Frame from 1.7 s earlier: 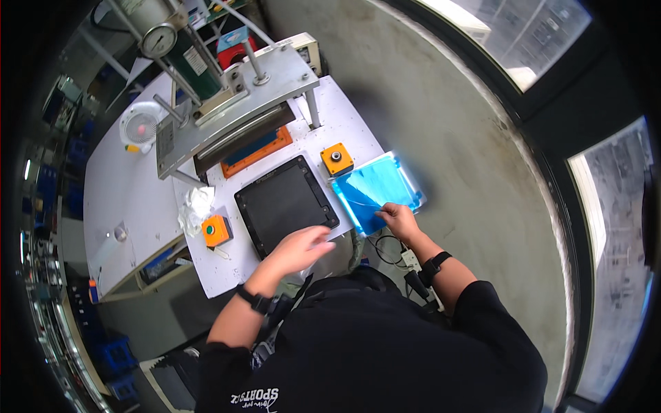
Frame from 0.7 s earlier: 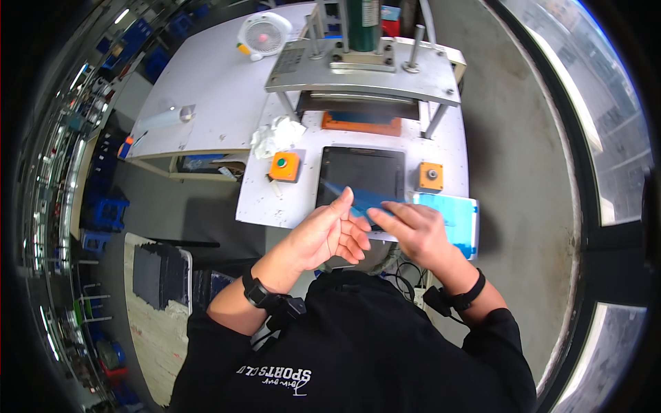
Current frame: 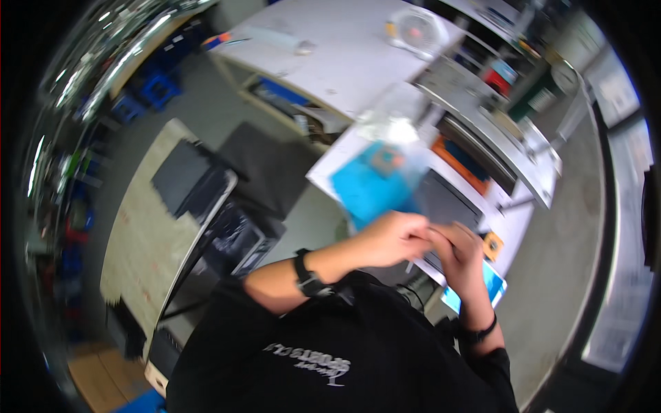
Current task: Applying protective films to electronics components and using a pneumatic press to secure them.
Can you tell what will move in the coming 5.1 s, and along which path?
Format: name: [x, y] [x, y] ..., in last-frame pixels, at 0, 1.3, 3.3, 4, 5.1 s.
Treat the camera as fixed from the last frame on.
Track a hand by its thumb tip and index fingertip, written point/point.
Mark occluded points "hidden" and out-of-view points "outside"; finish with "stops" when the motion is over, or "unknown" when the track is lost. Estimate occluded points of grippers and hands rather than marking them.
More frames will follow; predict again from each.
blue protective film: [370, 186] [439, 221] [439, 221] [439, 221] hidden
clear plastic backing sheet: [398, 129] [334, 214] hidden hidden hidden
left hand: [428, 245]/[422, 245] [382, 236]/[378, 235] [374, 248]/[373, 243] [262, 320]/[266, 321] outside
right hand: [432, 237]/[433, 229] [457, 255]/[453, 258] [406, 341]/[408, 341] [338, 280]/[337, 276] [206, 398]/[206, 397]

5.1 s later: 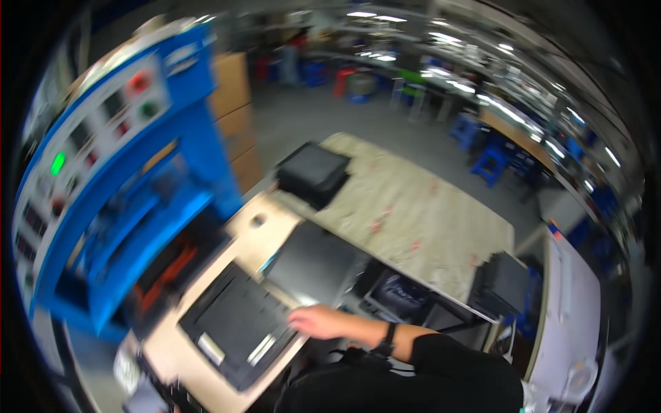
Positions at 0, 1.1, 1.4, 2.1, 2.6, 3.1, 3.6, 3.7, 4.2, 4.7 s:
black plastic cover panel: [233, 319] [274, 274] [278, 261] [289, 298] [261, 289] [330, 211] [392, 223] [391, 228] [397, 237] [341, 219]
black plastic cover panel: hidden hidden hidden [164, 259] [164, 259] [164, 259] hidden hidden hidden [231, 315]
left hand: [180, 369]/[156, 365] [235, 317]/[224, 293] [201, 316]/[187, 293] [278, 294]/[270, 295] [244, 311]/[244, 303] [188, 295]/[178, 286] [154, 277]/[153, 276] [153, 277]/[152, 275] [148, 280]/[145, 279] [207, 342]/[208, 349]
right hand: [294, 327]/[290, 322] [298, 318]/[272, 306] [330, 260]/[322, 249] [287, 280]/[261, 262] [293, 270]/[289, 265] [372, 198]/[379, 203] [431, 234]/[442, 237] [436, 238]/[448, 244] [440, 246]/[450, 251] [383, 226]/[377, 208]

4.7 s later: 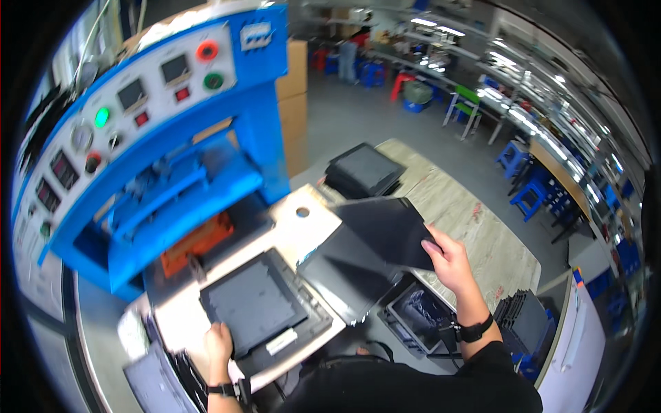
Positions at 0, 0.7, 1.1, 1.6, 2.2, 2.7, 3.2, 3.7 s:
black plastic cover panel: [386, 231] [202, 249] [178, 256] [182, 254] [193, 243] hidden hidden hidden
left hand: [223, 324]/[222, 332] [223, 379]/[222, 385] [210, 395]/[214, 400] [211, 373]/[210, 376] [220, 341]/[223, 348] [191, 280]/[181, 266] [191, 277]/[180, 261] [197, 291]/[188, 289]
right hand: [425, 245]/[423, 228] [219, 249]/[201, 249] [187, 239]/[189, 234] [197, 260]/[192, 243] [247, 262]/[243, 240] [215, 236]/[219, 221] [214, 229]/[222, 231] [222, 240]/[227, 240]

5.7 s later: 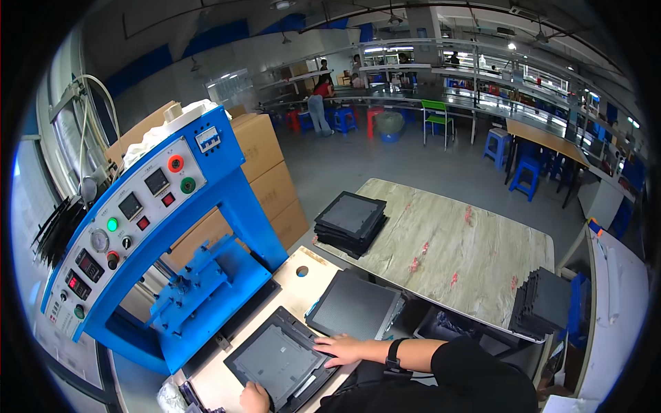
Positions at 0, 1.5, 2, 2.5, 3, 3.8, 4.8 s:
black plastic cover panel: [277, 359] [345, 317] [335, 303] [319, 307] [322, 305] [331, 308] [344, 305]
left hand: [259, 385]/[255, 384] [262, 348]/[289, 322] [262, 352]/[285, 314] [245, 363]/[275, 319] [252, 358]/[278, 318] [258, 354]/[285, 319] [263, 351]/[290, 317]
right hand: [327, 366]/[313, 347] [418, 314]/[396, 291] [467, 299]/[409, 277] [450, 299]/[402, 286] [446, 305]/[403, 291] [442, 310]/[406, 299] [471, 313]/[418, 303]

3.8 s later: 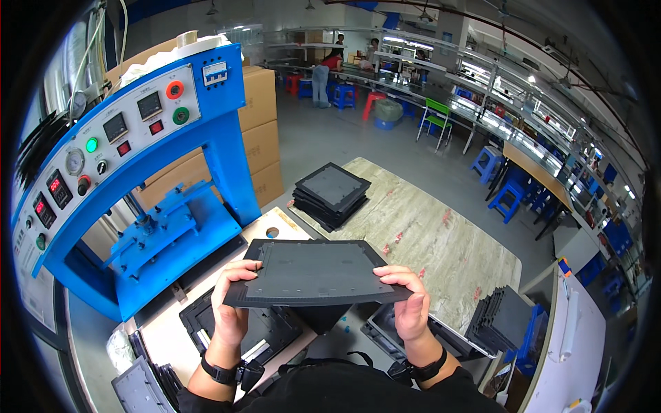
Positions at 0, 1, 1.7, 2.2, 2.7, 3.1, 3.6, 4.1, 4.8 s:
black plastic cover panel: [315, 272] [328, 270] [330, 273] [321, 266] [310, 275] [295, 264] [307, 256] [316, 269] [308, 280]
left hand: [221, 312]/[254, 277] [229, 309]/[261, 275] [226, 307]/[260, 278] [215, 300]/[254, 268] [206, 300]/[246, 277] [245, 290]/[246, 273] [242, 278]/[216, 246] [218, 291]/[247, 266] [201, 315]/[240, 283]
right hand: [423, 298]/[384, 280] [450, 307]/[396, 286] [446, 309]/[397, 285] [447, 301]/[400, 271] [432, 293]/[386, 274] [354, 285]/[370, 250] [383, 268]/[374, 260] [426, 295]/[381, 265] [431, 304]/[381, 273]

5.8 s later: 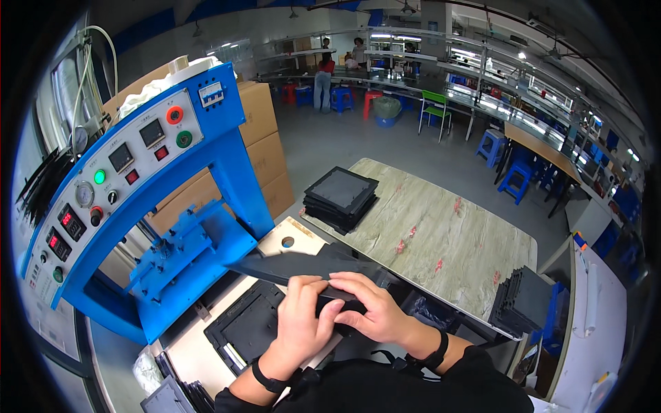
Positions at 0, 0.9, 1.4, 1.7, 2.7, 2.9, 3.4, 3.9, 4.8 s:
black plastic cover panel: [305, 273] [343, 268] [341, 271] [335, 277] [333, 275] [333, 274] [328, 285] [306, 275] [328, 278]
left hand: [342, 302]/[325, 285] [258, 309]/[277, 272] [251, 311]/[280, 285] [250, 316]/[277, 290] [242, 315]/[274, 289] [250, 317]/[276, 288] [254, 325]/[276, 298] [284, 295]/[273, 289] [235, 299]/[274, 282]
right hand: [336, 315]/[337, 277] [455, 274]/[420, 267] [457, 275]/[417, 268] [452, 280]/[412, 273] [450, 277]/[410, 271] [452, 274]/[413, 271] [461, 269]/[418, 270] [400, 271]/[393, 265] [425, 274]/[395, 261]

